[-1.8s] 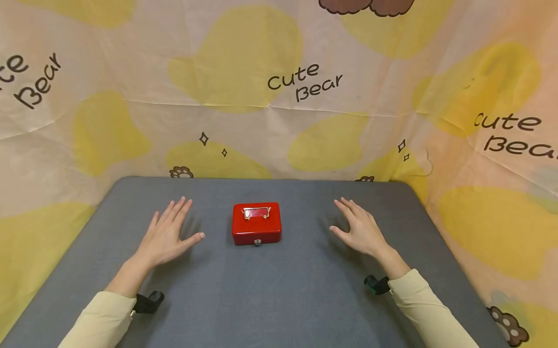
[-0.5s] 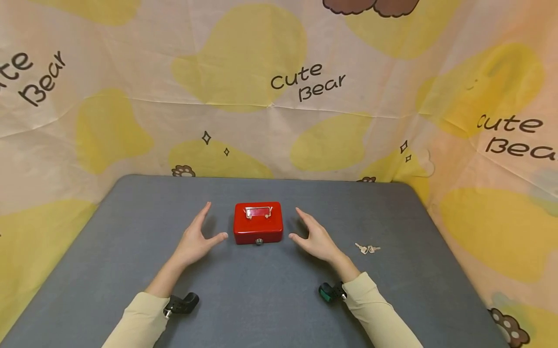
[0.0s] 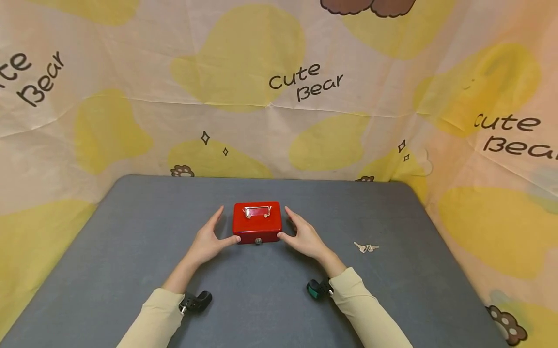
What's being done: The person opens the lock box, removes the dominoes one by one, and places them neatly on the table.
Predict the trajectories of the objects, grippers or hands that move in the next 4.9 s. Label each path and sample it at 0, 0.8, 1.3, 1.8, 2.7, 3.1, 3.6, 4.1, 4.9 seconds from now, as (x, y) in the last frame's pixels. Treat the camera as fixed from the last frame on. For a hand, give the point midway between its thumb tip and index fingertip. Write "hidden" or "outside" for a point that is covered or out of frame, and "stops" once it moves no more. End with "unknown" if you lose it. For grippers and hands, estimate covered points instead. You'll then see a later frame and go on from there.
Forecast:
red metal lock box: (257, 222) (257, 222) (257, 222) (262, 224) (270, 226) (273, 226) stops
left hand: (228, 222) (237, 224) (236, 224) (241, 225) (250, 227) (253, 226) stops
right hand: (278, 222) (273, 224) (273, 223) (277, 225) (286, 228) (289, 225) (291, 224) stops

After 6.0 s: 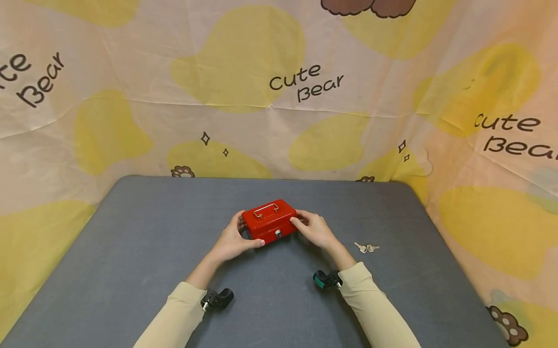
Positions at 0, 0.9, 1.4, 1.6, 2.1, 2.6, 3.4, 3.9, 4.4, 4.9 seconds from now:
small silver keys on a ring: (367, 247) (367, 247) (367, 247) (367, 247) (367, 247) (365, 248) (362, 247) (356, 242) (340, 231) (323, 225)
right hand: (288, 216) (308, 219) (332, 225) (340, 227) (358, 236) (360, 248) (361, 249) (353, 244) (337, 234) (321, 228)

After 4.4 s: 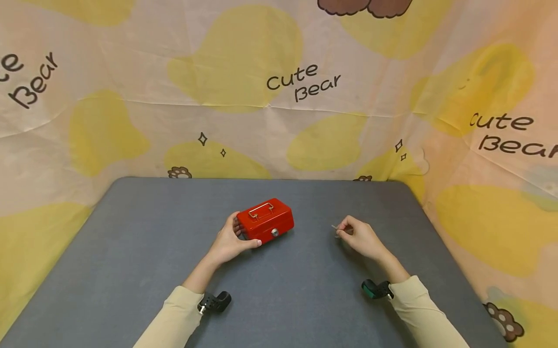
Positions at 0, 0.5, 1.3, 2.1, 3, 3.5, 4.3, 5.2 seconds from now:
small silver keys on a ring: (338, 230) (322, 225) (295, 229) (282, 234) stops
right hand: (335, 233) (319, 228) (293, 232) (283, 236) (282, 236) (282, 235) (280, 233) (278, 233)

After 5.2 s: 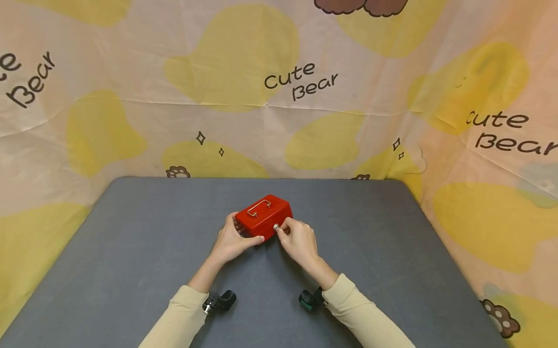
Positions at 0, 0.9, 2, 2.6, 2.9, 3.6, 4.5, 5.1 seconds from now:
right hand: (276, 231) (275, 232) (274, 234) (273, 233) (272, 233) (279, 228) (287, 210) (282, 212)

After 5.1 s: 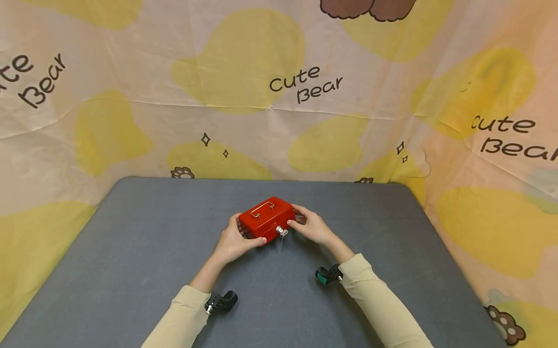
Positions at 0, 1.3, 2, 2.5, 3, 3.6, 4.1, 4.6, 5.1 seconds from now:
red metal lock box: (268, 219) (274, 225) (278, 229) stops
small silver keys on a ring: (282, 235) (286, 244) (285, 250) (285, 254) (283, 257) (279, 258) stops
right hand: (285, 214) (289, 224) (296, 229) (296, 233) stops

